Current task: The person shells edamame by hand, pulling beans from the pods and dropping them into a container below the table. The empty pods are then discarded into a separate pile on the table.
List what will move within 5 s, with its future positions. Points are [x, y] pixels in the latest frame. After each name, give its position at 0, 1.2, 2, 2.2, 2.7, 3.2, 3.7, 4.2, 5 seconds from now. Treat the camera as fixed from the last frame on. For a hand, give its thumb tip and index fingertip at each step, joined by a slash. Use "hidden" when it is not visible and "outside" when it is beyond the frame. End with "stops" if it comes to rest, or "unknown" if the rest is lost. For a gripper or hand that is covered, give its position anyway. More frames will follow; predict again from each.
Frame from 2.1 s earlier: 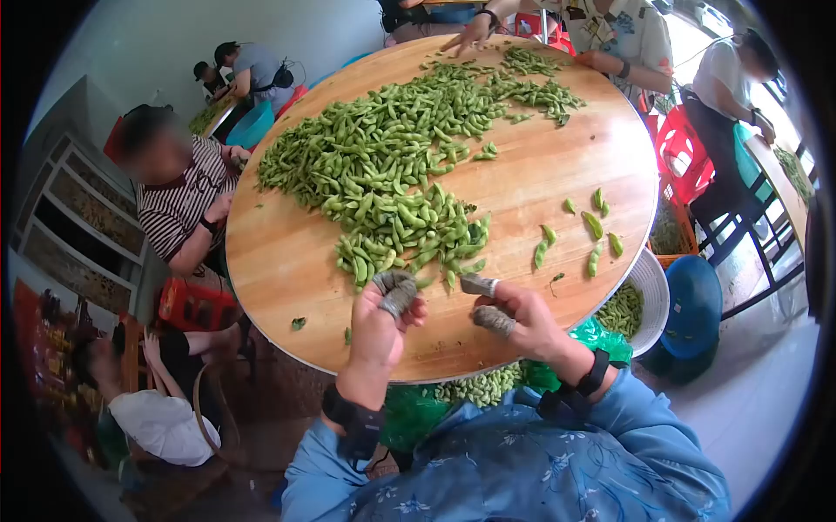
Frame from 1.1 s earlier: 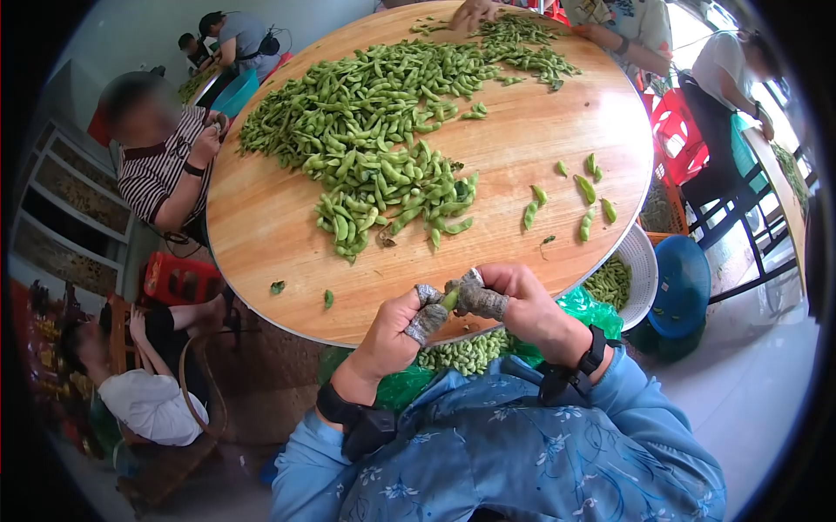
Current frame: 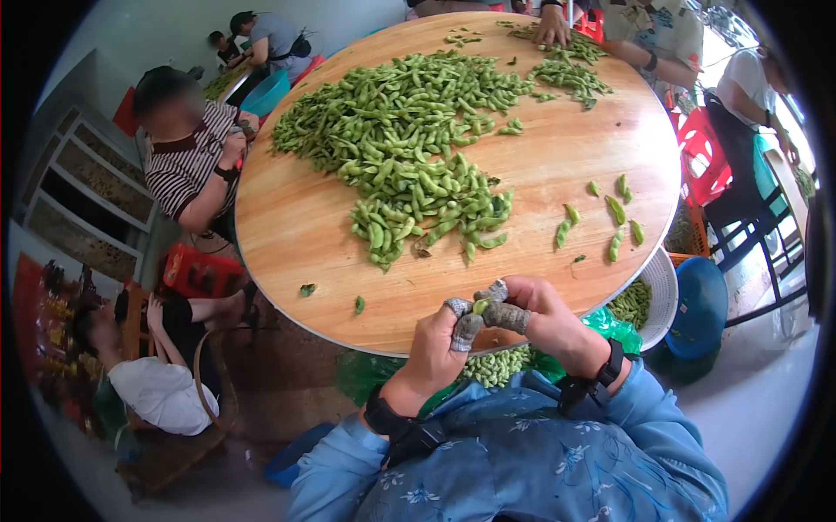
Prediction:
green edamame pod: [479, 307] [555, 266] hidden hidden hidden hidden hidden hidden hidden
edamame pod with stem: hidden hidden [477, 289] [488, 302] [492, 297] [490, 301] [483, 302] [486, 288] hidden
left hand: [480, 318]/[475, 314] [473, 348]/[490, 344] [467, 297]/[470, 302] [477, 314]/[480, 316] [493, 320]/[485, 313] [473, 304]/[477, 307] [476, 309]/[485, 307] [474, 310]/[488, 293] [457, 345]/[464, 331]
right hand: [487, 311]/[476, 307] [560, 277]/[565, 271] [503, 297]/[487, 293] [506, 306]/[491, 310] [504, 303]/[492, 307] [495, 316]/[487, 315] [495, 323]/[494, 314] [500, 290]/[494, 291] [476, 348]/[470, 330]

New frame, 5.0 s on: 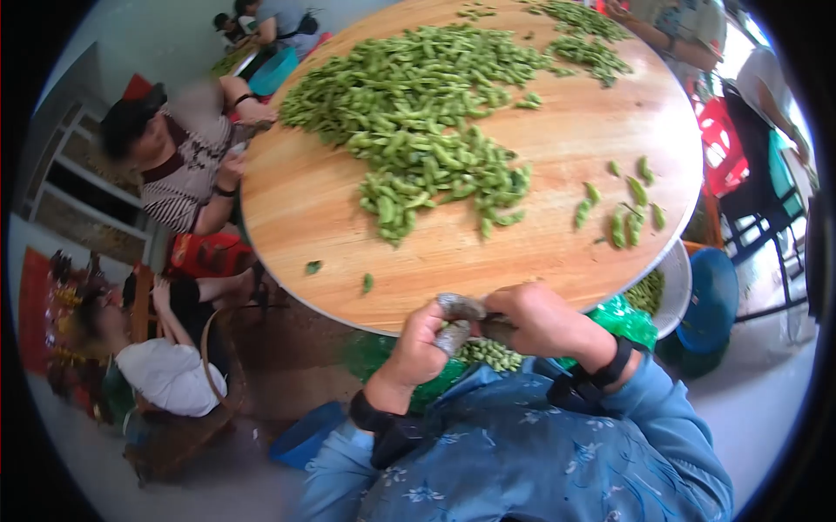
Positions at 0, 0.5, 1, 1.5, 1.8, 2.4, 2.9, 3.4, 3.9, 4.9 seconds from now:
small green pod piece: [367, 283] [367, 283] [367, 283] [367, 283] [463, 281] hidden hidden hidden hidden hidden
bunch of empty edamame pods: [622, 207] [622, 207] [622, 207] [622, 207] [622, 207] [627, 210] [680, 268] hidden hidden hidden
left hand: [470, 327]/[478, 311] [475, 376]/[486, 364] [379, 280]/[367, 269] [321, 259]/[305, 250] [459, 307]/[440, 264] [621, 222]/[601, 183] [699, 198]/[709, 198] [488, 191]/[497, 179] [419, 161]/[406, 141] [375, 342]/[369, 335]
right hand: [491, 331]/[485, 311] [538, 285]/[527, 251] [523, 295]/[521, 280] [570, 266]/[569, 245] [599, 258]/[605, 241] [684, 287]/[688, 271] [716, 306]/[721, 288] [592, 266]/[597, 252] [581, 256]/[585, 242] [582, 397]/[535, 340]

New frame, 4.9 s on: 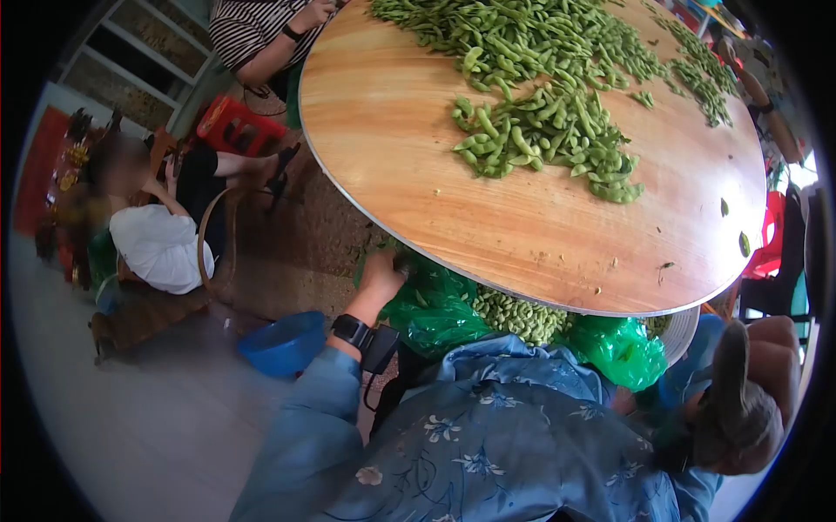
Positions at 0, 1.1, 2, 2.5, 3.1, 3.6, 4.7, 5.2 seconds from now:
green edamame pod: hidden hidden hidden hidden [586, 224] [598, 252] [604, 273] [604, 267]
green plastic bag: [512, 320] [512, 319] [517, 320] [550, 327] stops
left hand: [404, 266]/[399, 257] [442, 295]/[441, 276] [329, 272]/[330, 258] [523, 170]/[526, 156] [580, 237]/[579, 211] [583, 255]/[586, 238] [587, 275]/[593, 261] [584, 290]/[584, 274]
right hand: [715, 397]/[731, 326] [619, 369]/[627, 360] [615, 366]/[615, 353] [617, 278]/[624, 261] [599, 275]/[592, 238] [599, 277]/[605, 272] [626, 281]/[613, 256] [636, 282]/[623, 263]

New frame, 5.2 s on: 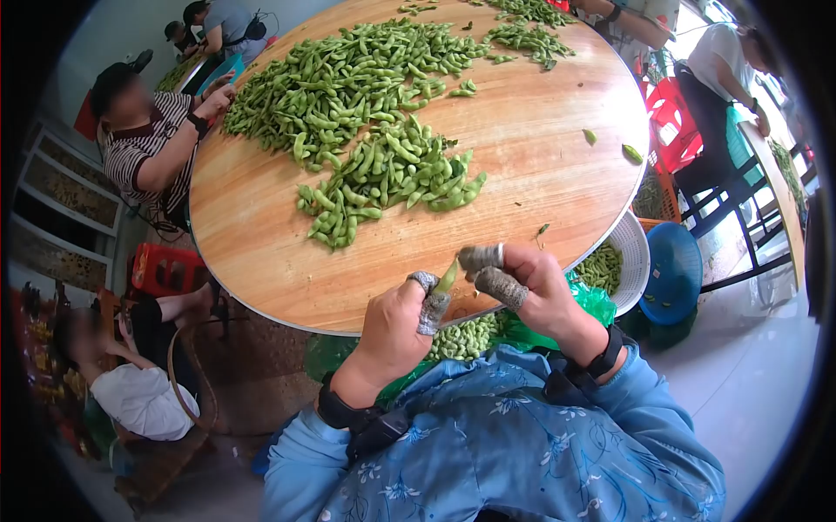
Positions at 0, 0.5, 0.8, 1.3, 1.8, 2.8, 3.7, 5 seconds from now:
green edamame pod: [447, 278] [458, 283] [456, 285] [447, 284] [441, 309] hidden hidden hidden
green edamame pod: hidden hidden hidden hidden hidden hidden [449, 270] [442, 287]
left hand: [441, 305]/[434, 292] [431, 311]/[434, 294] [436, 308]/[434, 300] [441, 288]/[444, 293] [434, 311]/[448, 307] [353, 200]/[355, 186] [443, 293]/[452, 287] [415, 289]/[432, 298]
right hand: [481, 275]/[466, 263] [475, 282]/[458, 290] [468, 281]/[454, 289] [462, 285]/[449, 285] [454, 311]/[449, 308] [572, 270]/[570, 258] [471, 264]/[455, 244] [461, 289]/[450, 292]

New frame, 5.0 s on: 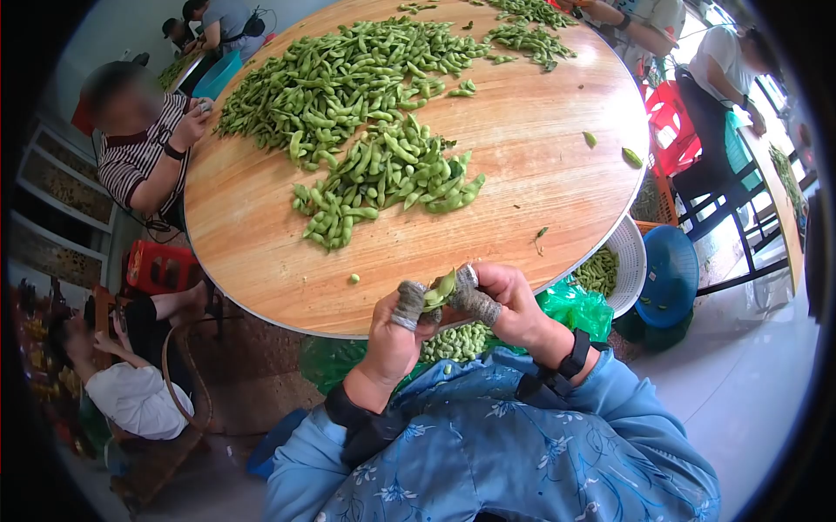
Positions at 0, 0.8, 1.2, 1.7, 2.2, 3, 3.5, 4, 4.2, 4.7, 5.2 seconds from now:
green edamame pod: [440, 291] [439, 297] [437, 300] [436, 324] [635, 246] hidden hidden hidden hidden hidden hidden
green edamame pod: hidden hidden hidden hidden hidden [380, 240] [443, 281] stops
left hand: [412, 293]/[430, 302] [431, 308]/[443, 301] [439, 309]/[431, 298] [430, 322]/[441, 312] [398, 304]/[396, 300] [383, 247]/[374, 232] [432, 298]/[442, 279] [440, 299]/[429, 287] [432, 306]/[431, 291] [428, 312]/[436, 301] [429, 298]/[434, 301]
right hand: [459, 294]/[447, 297] [451, 311]/[448, 310] [454, 307]/[457, 307] [471, 324]/[464, 317] [648, 241]/[649, 239] [490, 284]/[478, 266] [458, 280]/[441, 274] [465, 288]/[450, 285] [463, 289]/[448, 294] [452, 298]/[445, 299] [451, 303]/[448, 301]

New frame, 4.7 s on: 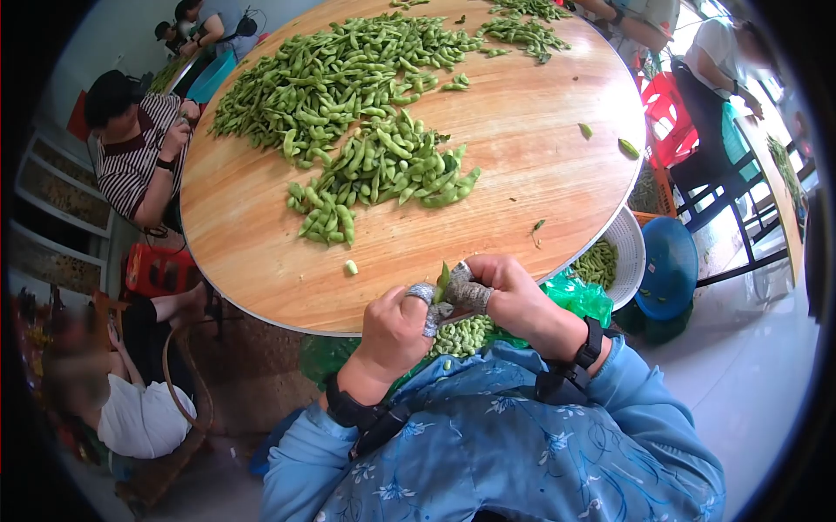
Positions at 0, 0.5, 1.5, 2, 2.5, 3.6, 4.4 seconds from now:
left hand: [425, 308]/[432, 296] [425, 294]/[431, 297] [389, 293]/[386, 287] [338, 223]/[343, 215] [332, 234]/[341, 226] [423, 294]/[418, 283] [425, 299]/[421, 293]
right hand: [448, 293]/[441, 295] [447, 298]/[444, 297] [657, 214]/[659, 204] [504, 261]/[504, 245] [471, 278]/[485, 273] [464, 262]/[448, 250] [447, 273]/[438, 280]

